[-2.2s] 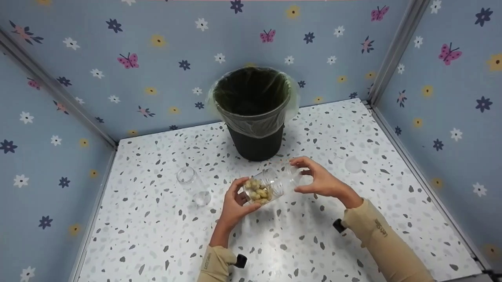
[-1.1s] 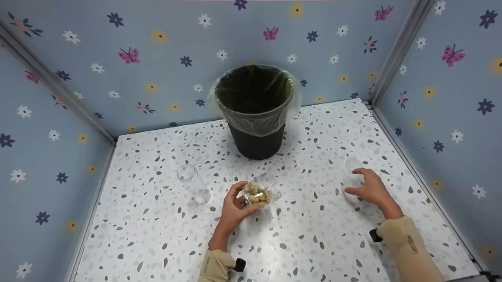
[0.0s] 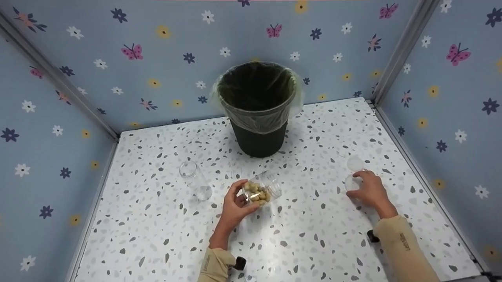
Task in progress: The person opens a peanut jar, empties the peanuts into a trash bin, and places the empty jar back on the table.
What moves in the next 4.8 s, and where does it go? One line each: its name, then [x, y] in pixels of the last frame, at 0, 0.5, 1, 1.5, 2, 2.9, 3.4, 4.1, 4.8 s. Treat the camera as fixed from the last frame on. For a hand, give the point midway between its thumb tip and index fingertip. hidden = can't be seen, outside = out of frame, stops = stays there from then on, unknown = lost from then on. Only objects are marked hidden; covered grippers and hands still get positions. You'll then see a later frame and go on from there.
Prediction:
clear plastic jar: [261, 190] [260, 189] [258, 192] [252, 193] [250, 193] [238, 176] [219, 140] [199, 100] [215, 89]
bunch of peanuts: [256, 193] [255, 192] [253, 195] [248, 195] [245, 196] [234, 180] [214, 146] [196, 103] [211, 91]
left hand: [248, 189] [246, 188] [244, 191] [239, 193] [237, 192] [224, 176] [202, 141] [185, 98] [200, 83]
right hand: [344, 181] [345, 179] [338, 164] [315, 123] [290, 96] [280, 100] stops

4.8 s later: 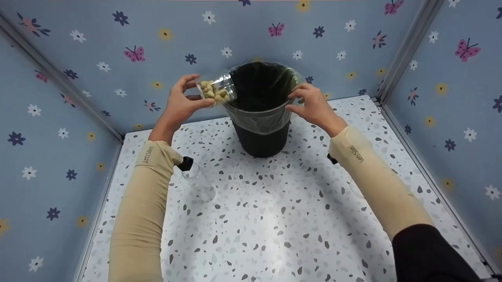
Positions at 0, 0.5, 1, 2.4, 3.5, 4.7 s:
bunch of peanuts: [213, 92] [216, 95] [221, 94] [223, 96] [231, 98] [231, 98]
left hand: [202, 85] [204, 86] [208, 83] [210, 84] [214, 85] [216, 84]

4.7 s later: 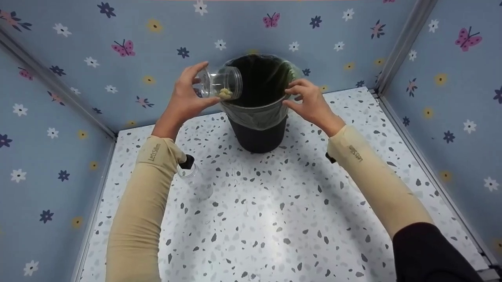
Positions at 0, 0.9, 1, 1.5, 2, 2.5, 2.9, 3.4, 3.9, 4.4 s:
clear plastic jar: [220, 83] [216, 87] [215, 88] [206, 97] [206, 117] [213, 135] [224, 146] [231, 157] [235, 168] [236, 173]
left hand: [209, 79] [206, 89] [205, 90] [196, 97] [203, 118] [214, 134] [222, 144] [226, 154] [230, 165] [230, 171]
right hand: [278, 94] [278, 95] [278, 95] [278, 94] [278, 94] [278, 94] [284, 96] [291, 107] [291, 116] [290, 121]

